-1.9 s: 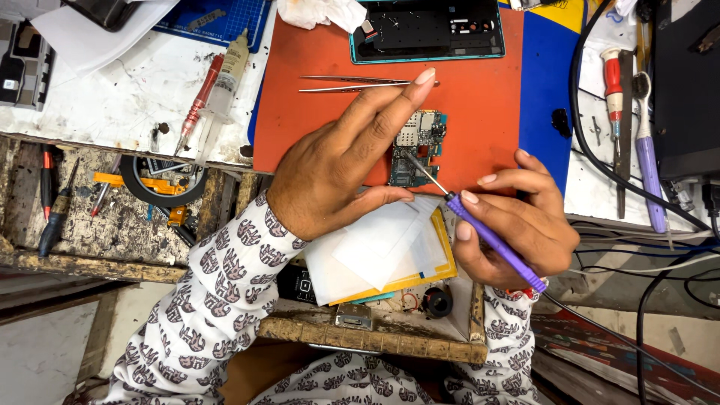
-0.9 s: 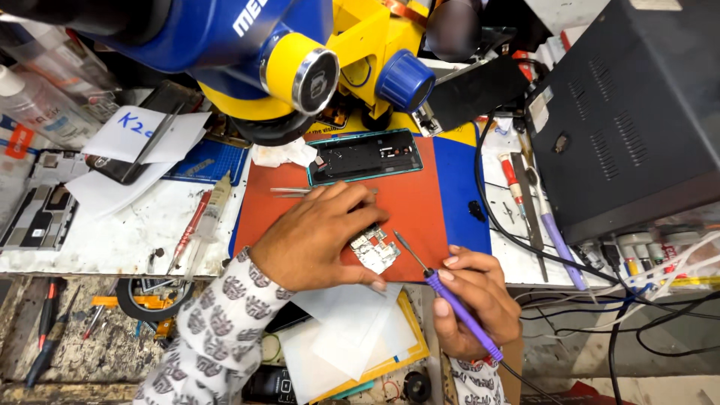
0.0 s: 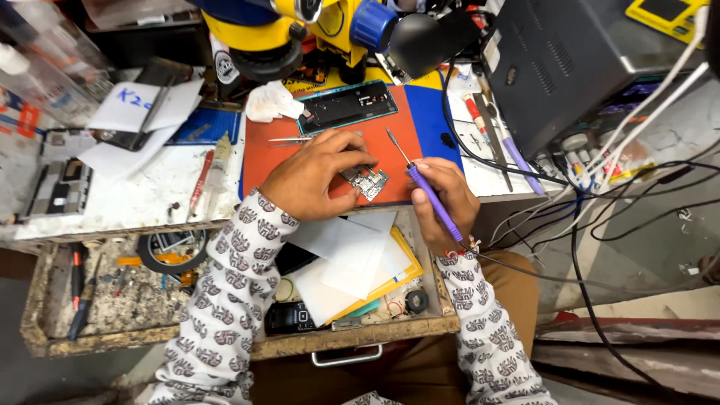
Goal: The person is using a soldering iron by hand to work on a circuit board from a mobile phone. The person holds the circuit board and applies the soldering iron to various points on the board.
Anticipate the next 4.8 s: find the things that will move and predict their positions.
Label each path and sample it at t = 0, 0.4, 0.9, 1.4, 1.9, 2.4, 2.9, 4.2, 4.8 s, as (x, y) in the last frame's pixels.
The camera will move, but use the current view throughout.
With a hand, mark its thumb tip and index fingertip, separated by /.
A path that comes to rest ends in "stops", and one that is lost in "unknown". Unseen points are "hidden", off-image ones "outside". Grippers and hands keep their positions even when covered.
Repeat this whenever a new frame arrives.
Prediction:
purple soldering iron: (425, 187) (449, 194) (523, 146) (547, 59) (498, 168) (453, 210) (457, 207) (451, 206) (450, 206)
left hand: (350, 194)/(371, 162) (356, 200)/(368, 166) (363, 202)/(371, 161) (362, 203)/(371, 160) (365, 197)/(379, 134) (344, 196)/(377, 135) (358, 197)/(375, 155) (359, 199)/(377, 161) (360, 201)/(377, 161)
right hand: (418, 186)/(423, 164) (441, 195)/(447, 188) (510, 191)/(535, 183) (555, 101)/(571, 86) (525, 172)/(523, 170) (452, 208)/(450, 194) (450, 206)/(449, 192) (440, 203)/(435, 193) (442, 203)/(437, 192)

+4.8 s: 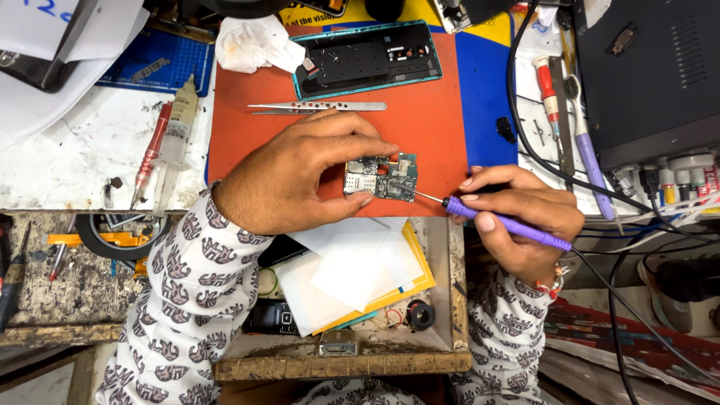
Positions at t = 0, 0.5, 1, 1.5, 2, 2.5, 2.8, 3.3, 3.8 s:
left hand: (366, 202)/(395, 151) (366, 198)/(395, 147) (367, 201)/(397, 149) (365, 202)/(396, 151) (366, 203)/(394, 151) (363, 197)/(393, 141) (372, 194)/(402, 136) stops

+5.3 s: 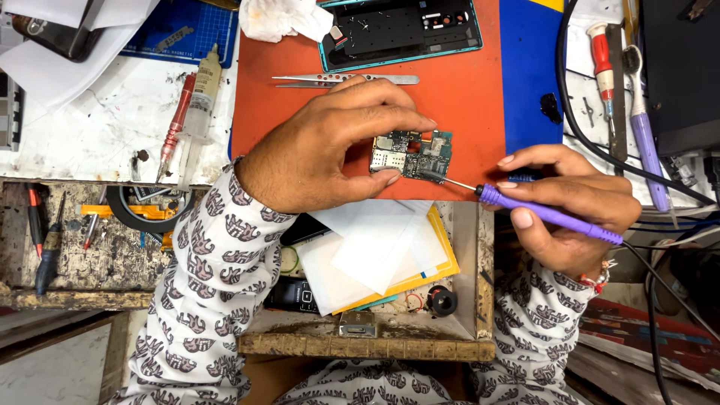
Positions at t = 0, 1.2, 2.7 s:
left hand: (395, 181)/(432, 124) (395, 183)/(432, 129) (405, 180)/(448, 127)
right hand: (514, 204)/(508, 185) (517, 200)/(514, 176) (530, 204)/(529, 181)

